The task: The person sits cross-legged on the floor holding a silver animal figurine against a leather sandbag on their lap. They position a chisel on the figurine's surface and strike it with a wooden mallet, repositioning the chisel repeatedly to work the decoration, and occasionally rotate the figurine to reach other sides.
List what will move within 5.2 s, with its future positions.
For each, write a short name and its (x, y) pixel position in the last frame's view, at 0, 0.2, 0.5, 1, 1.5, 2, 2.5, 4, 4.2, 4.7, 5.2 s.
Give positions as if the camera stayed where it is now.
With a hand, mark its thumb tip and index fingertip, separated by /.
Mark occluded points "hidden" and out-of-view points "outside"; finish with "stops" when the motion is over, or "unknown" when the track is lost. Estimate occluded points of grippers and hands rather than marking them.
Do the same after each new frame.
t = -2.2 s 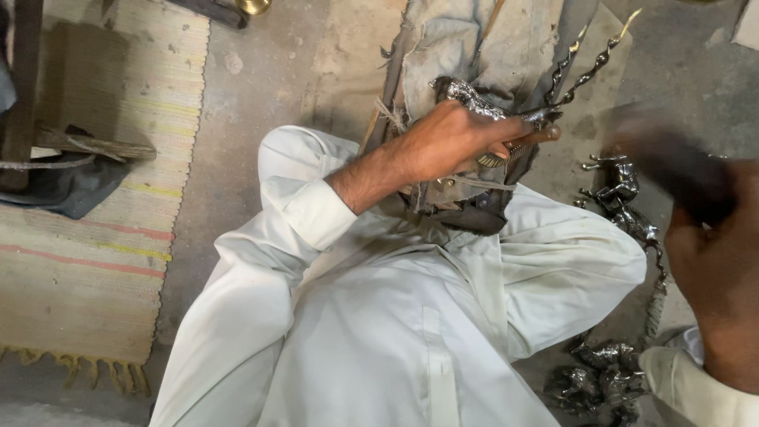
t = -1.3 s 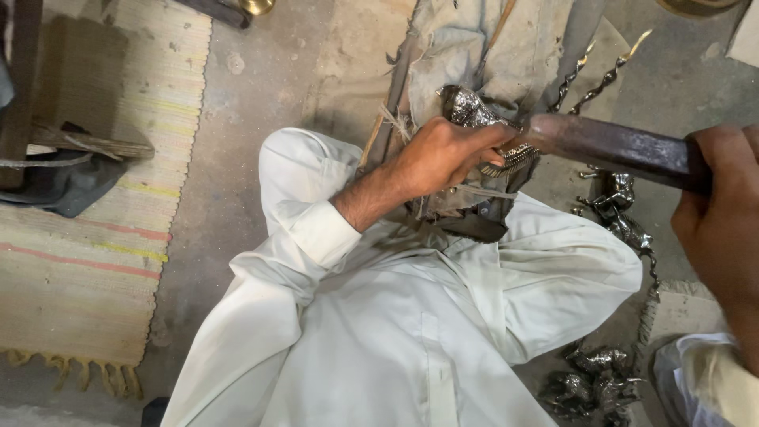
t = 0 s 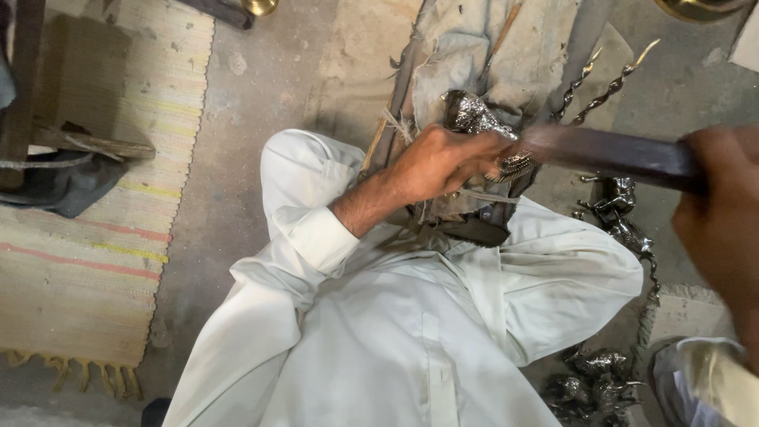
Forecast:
dark wooden mallet stick: (629, 157) (750, 122) (635, 152) (662, 166) (663, 181) (706, 185) (670, 186) (721, 162) (713, 165) (643, 169) (666, 166)
small brown chisel: (508, 148) (513, 143) (474, 101) (553, 144) (554, 151) (559, 153) (555, 153) (542, 144) (541, 143) (521, 115) (528, 144)
silver antelope figurine with spiral horns: (498, 132) (500, 132) (507, 145) (502, 129) (499, 129) (498, 128) (497, 127) (502, 130) (501, 130) (506, 146) (502, 132)
left hand: (488, 167)/(509, 138) (481, 166)/(508, 134) (483, 138)/(484, 106) (530, 167)/(547, 137) (527, 170)/(544, 141) (527, 168)/(549, 142) (520, 166)/(545, 142) (513, 164)/(534, 139) (511, 165)/(530, 140) (507, 151)/(515, 119) (490, 156)/(519, 142)
right hand: (698, 181)/(705, 171) (693, 170)/(696, 154) (648, 196)/(670, 176) (648, 199)/(683, 185) (680, 216)/(701, 203) (683, 214)/(699, 212) (682, 217)/(705, 208) (688, 203)/(710, 194) (684, 205)/(703, 191) (616, 214)/(644, 194) (685, 200)/(699, 179)

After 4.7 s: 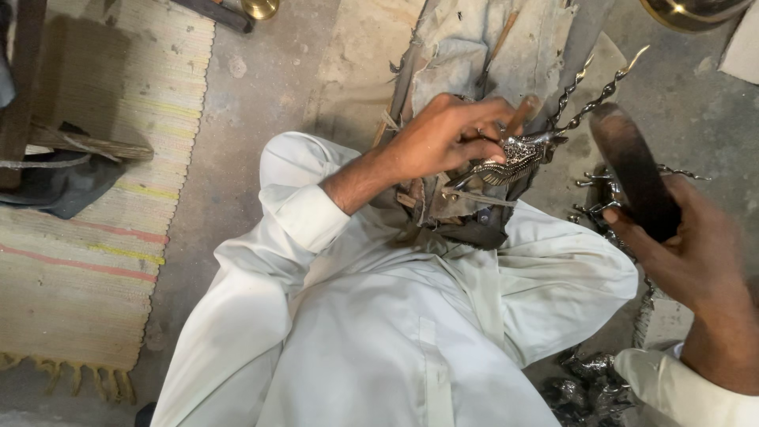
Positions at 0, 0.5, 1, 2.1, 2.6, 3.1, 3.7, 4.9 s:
dark wooden mallet stick: (637, 173) (659, 171) (687, 164) (717, 175) (623, 183) (636, 157) (678, 161) (492, 179)
small brown chisel: (518, 120) (525, 148) (526, 144) (530, 156) (524, 117) (530, 137) (529, 137) (438, 166)
silver antelope figurine with spiral horns: (504, 149) (500, 136) (500, 138) (498, 133) (502, 152) (501, 147) (503, 142) (492, 125)
left hand: (505, 154)/(512, 124) (488, 160)/(517, 146) (500, 163)/(520, 140) (503, 172)/(527, 149) (514, 152)/(515, 125) (507, 161)/(517, 134) (511, 168)/(520, 134) (450, 169)/(446, 166)
right hand: (611, 218)/(639, 198) (679, 204)/(692, 183) (688, 203)/(703, 189) (676, 214)/(687, 201) (645, 216)/(660, 193) (685, 199)/(698, 190) (673, 191)/(696, 178) (476, 199)/(488, 195)

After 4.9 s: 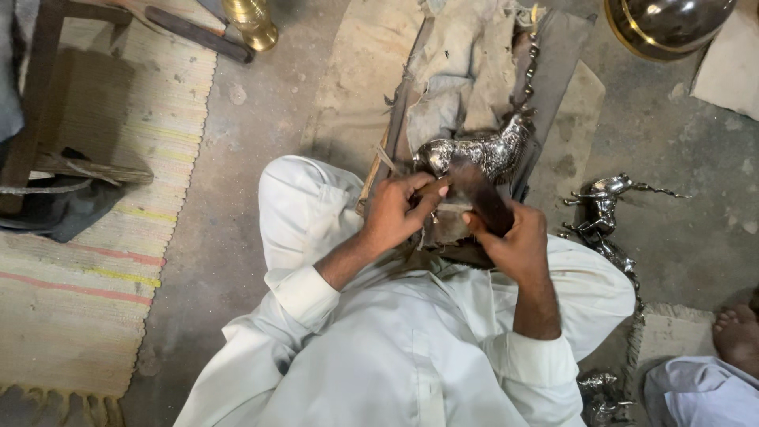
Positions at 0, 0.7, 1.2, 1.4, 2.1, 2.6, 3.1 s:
dark wooden mallet stick: (484, 199) (545, 209) (582, 191) (584, 171) (583, 152) (596, 159) (588, 162)
small brown chisel: (432, 187) (417, 115) (492, 130) (486, 136) (480, 152) (488, 154) (488, 153)
silver antelope figurine with spiral horns: (480, 151) (480, 151) (495, 143) (493, 145) (477, 139) stops
left hand: (442, 191)/(439, 187) (434, 149)/(429, 131) (488, 159)/(491, 133) (473, 158)/(486, 138) (460, 171)/(486, 149) (468, 166)/(487, 152) (470, 168)/(490, 150)
right hand: (469, 219)/(480, 214) (515, 226)/(517, 217) (553, 221)/(562, 198) (582, 199)/(607, 176) (661, 186)/(652, 146) (662, 189)/(661, 156) (675, 202)/(666, 162)

